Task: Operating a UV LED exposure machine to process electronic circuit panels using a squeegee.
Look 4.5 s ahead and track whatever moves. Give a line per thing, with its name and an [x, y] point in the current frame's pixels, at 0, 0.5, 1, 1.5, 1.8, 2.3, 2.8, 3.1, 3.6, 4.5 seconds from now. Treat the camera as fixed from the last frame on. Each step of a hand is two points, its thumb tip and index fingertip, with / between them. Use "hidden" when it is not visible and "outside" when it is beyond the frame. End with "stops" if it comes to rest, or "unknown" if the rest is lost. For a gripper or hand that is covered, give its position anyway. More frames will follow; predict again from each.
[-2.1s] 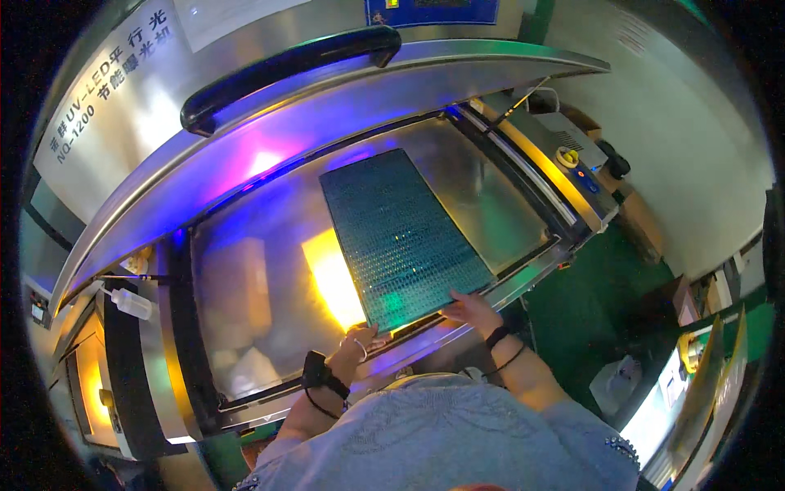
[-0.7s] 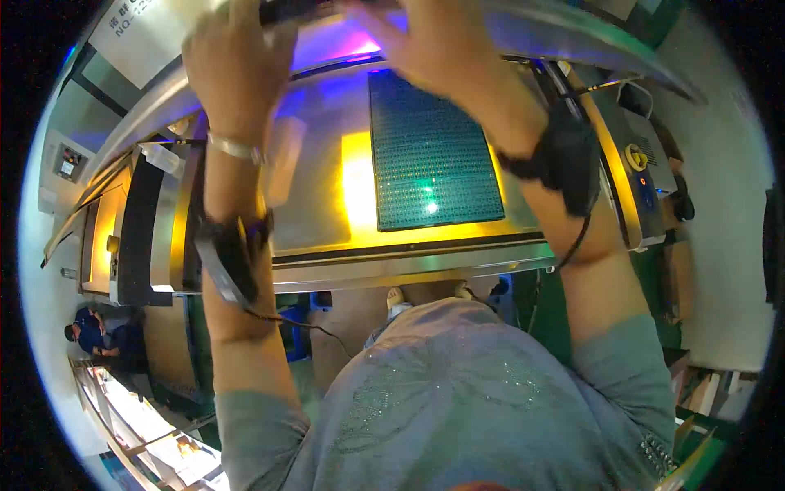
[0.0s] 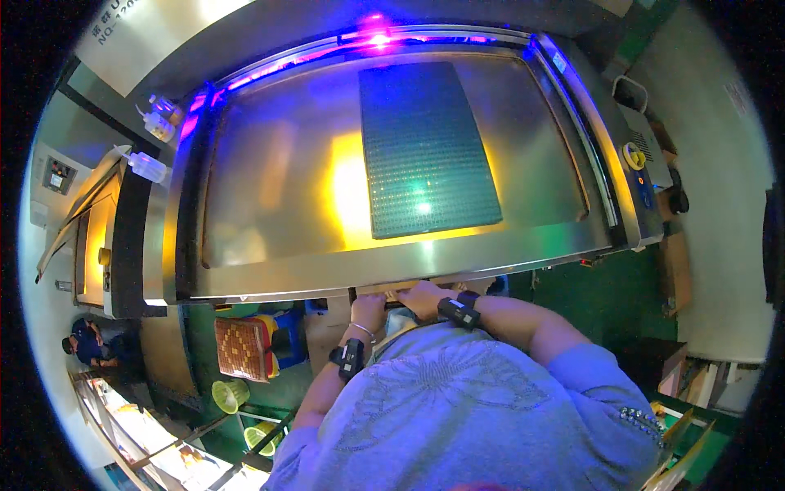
long yellow squeegee: hidden hidden hidden hidden hidden [506, 305] [566, 329] [493, 228] [473, 239] [473, 241]
left hand: [382, 310]/[380, 305] [380, 280]/[371, 274] [384, 269]/[358, 243] [374, 273]/[352, 243] [380, 273]/[358, 243] [385, 272]/[367, 240] unknown
right hand: [413, 309]/[399, 295] [482, 299]/[479, 295] [503, 279]/[517, 267] [501, 283]/[518, 269] [500, 291]/[514, 280] [507, 306]/[508, 299] [545, 374]/[555, 364] [548, 254]/[543, 238] [482, 241]/[472, 231] [479, 245]/[473, 235]

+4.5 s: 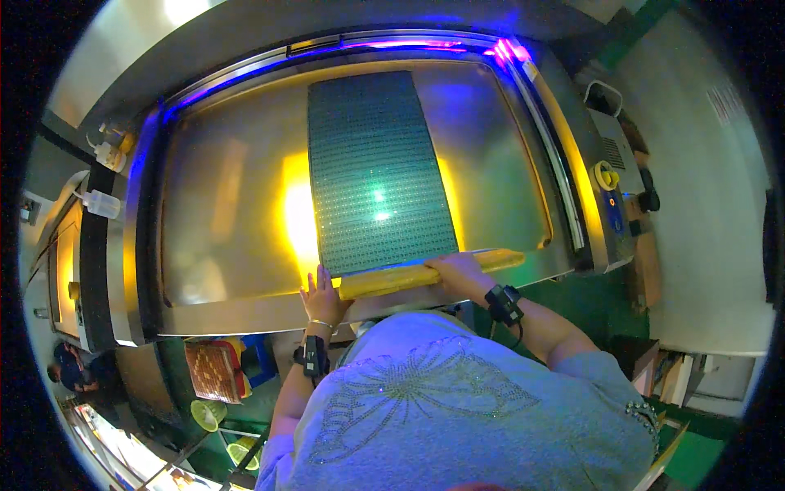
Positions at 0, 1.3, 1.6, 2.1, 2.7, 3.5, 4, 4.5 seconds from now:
long yellow squeegee: [429, 273] [432, 278] [432, 279] [431, 278] [434, 278] [420, 156] [406, 104] [396, 212]
left hand: [354, 301]/[325, 270] [347, 305]/[341, 269] [345, 303]/[340, 269] [347, 302]/[340, 268] [347, 299]/[341, 269] [302, 270]/[265, 232] [301, 274]/[262, 234] [308, 270]/[267, 232]
right hand: [436, 277]/[430, 266] [442, 286]/[430, 268] [441, 285]/[429, 267] [439, 287]/[427, 265] [441, 286]/[429, 267] [441, 154]/[424, 144] [423, 110]/[413, 101] [423, 203]/[404, 195]

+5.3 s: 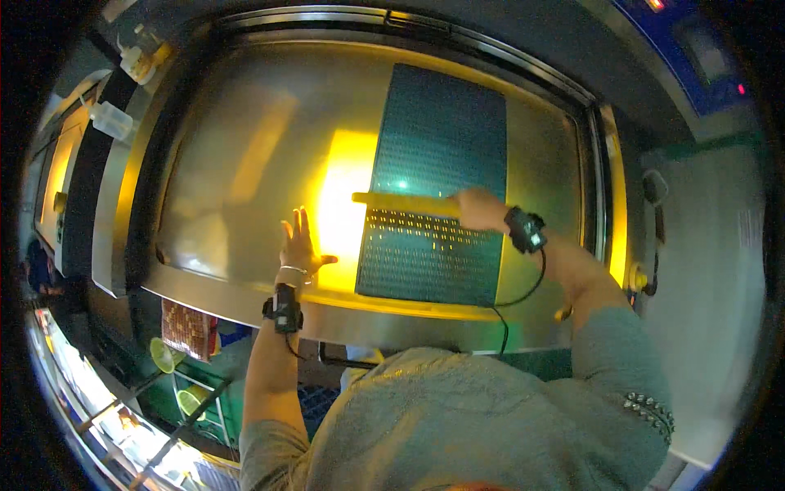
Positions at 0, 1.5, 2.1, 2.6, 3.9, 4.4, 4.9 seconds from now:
dark green circuit panel: [437, 184] [479, 162] [473, 162] hidden hidden hidden hidden
long yellow squeegee: [442, 207] [459, 322] [476, 252] [479, 274] [476, 315] stops
steel-framed exposure tray lid with black handle: [374, 182] [462, 180] [431, 168] hidden hidden hidden hidden
steel-framed exposure tray lid with black handle: hidden hidden [438, 76] [438, 76] [412, 167] [405, 258] [547, 122]
left hand: [341, 263]/[312, 209] [414, 319]/[415, 312] [389, 355]/[378, 341] [356, 328]/[347, 315] [351, 308]/[360, 309] [321, 427]/[354, 373] [321, 254]/[330, 248]
right hand: [468, 216]/[454, 206] [491, 339]/[494, 320] [487, 278]/[490, 274] [442, 282]/[444, 267] [386, 334]/[387, 323] [410, 411]/[407, 393] unknown

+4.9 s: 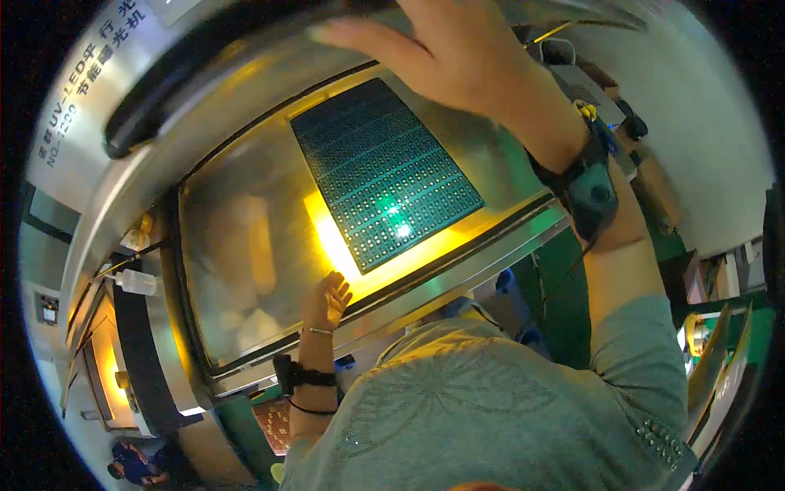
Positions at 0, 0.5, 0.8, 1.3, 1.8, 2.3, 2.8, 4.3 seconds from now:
dark green perforated circuit panel: [380, 169] [380, 169] [383, 167] [449, 182] [596, 415] outside outside hidden
dark green circuit panel: hidden hidden hidden hidden outside outside outside [597, 483]
steel-framed exposure tray lid with black handle: [264, 80] [545, 24] stops
left hand: [329, 272]/[336, 268] [338, 263]/[344, 267] [362, 263]/[362, 269] [401, 267]/[408, 260] [445, 284]/[457, 237] [442, 273]/[453, 234] [452, 266]/[468, 233] [607, 421]/[594, 440]
right hand: [343, 24]/outside [461, 154]/[464, 128] [482, 191]/[484, 184] [520, 227]/[513, 217] [534, 479]/[540, 470] [556, 485]/[558, 486] outside/[621, 487] outside

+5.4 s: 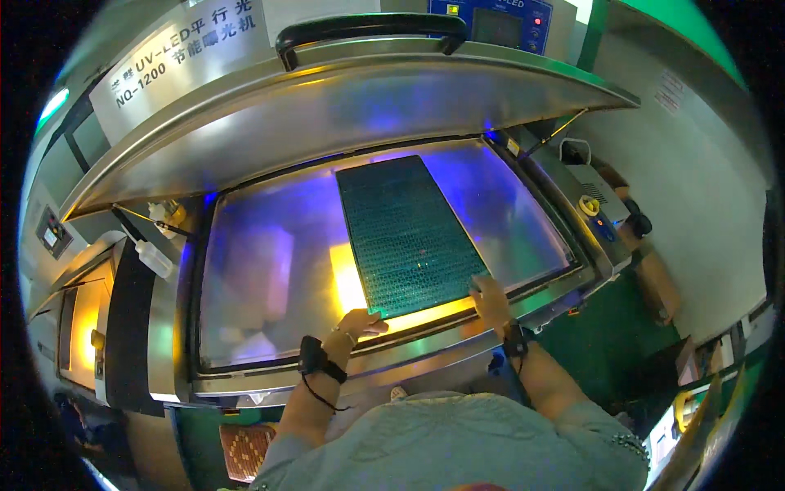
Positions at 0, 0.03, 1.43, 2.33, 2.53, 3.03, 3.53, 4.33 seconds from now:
steel-framed exposure tray lid with black handle: [350, 108] [350, 108] [372, 230] [374, 260] stops
left hand: [379, 311]/[381, 321] [379, 311]/[380, 321] [361, 356]/[379, 328] [366, 359]/[359, 363] [373, 337]/[350, 325] [366, 345]/[339, 329] [377, 342]/[352, 326] [389, 335]/[369, 319]
right hand: [467, 304]/[471, 297] [466, 300]/[469, 291] [441, 327]/[444, 308] [505, 345]/[504, 346] [508, 343]/[513, 334] [501, 348]/[506, 339] [496, 360]/[500, 353] [540, 404]/[542, 396]

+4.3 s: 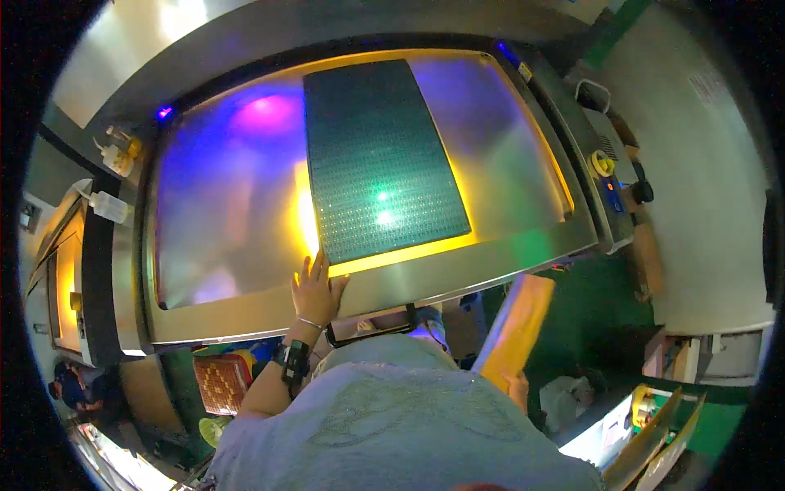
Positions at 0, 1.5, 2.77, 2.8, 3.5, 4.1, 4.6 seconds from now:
long yellow squeegee: [510, 341] [431, 248] [434, 248] [434, 248] [434, 250] [434, 251] [435, 258]
left hand: [345, 280]/[324, 258] [332, 276]/[325, 270] [336, 276]/[329, 266] [336, 278]/[329, 266] [336, 275]/[330, 266] [336, 275]/[329, 267] [334, 279]/[330, 277]
right hand: [504, 370]/[508, 361] [457, 250]/[443, 236] [459, 252]/[443, 237] [459, 252]/[442, 237] [454, 255]/[441, 239] [455, 255]/[442, 241] [456, 265]/[440, 245]

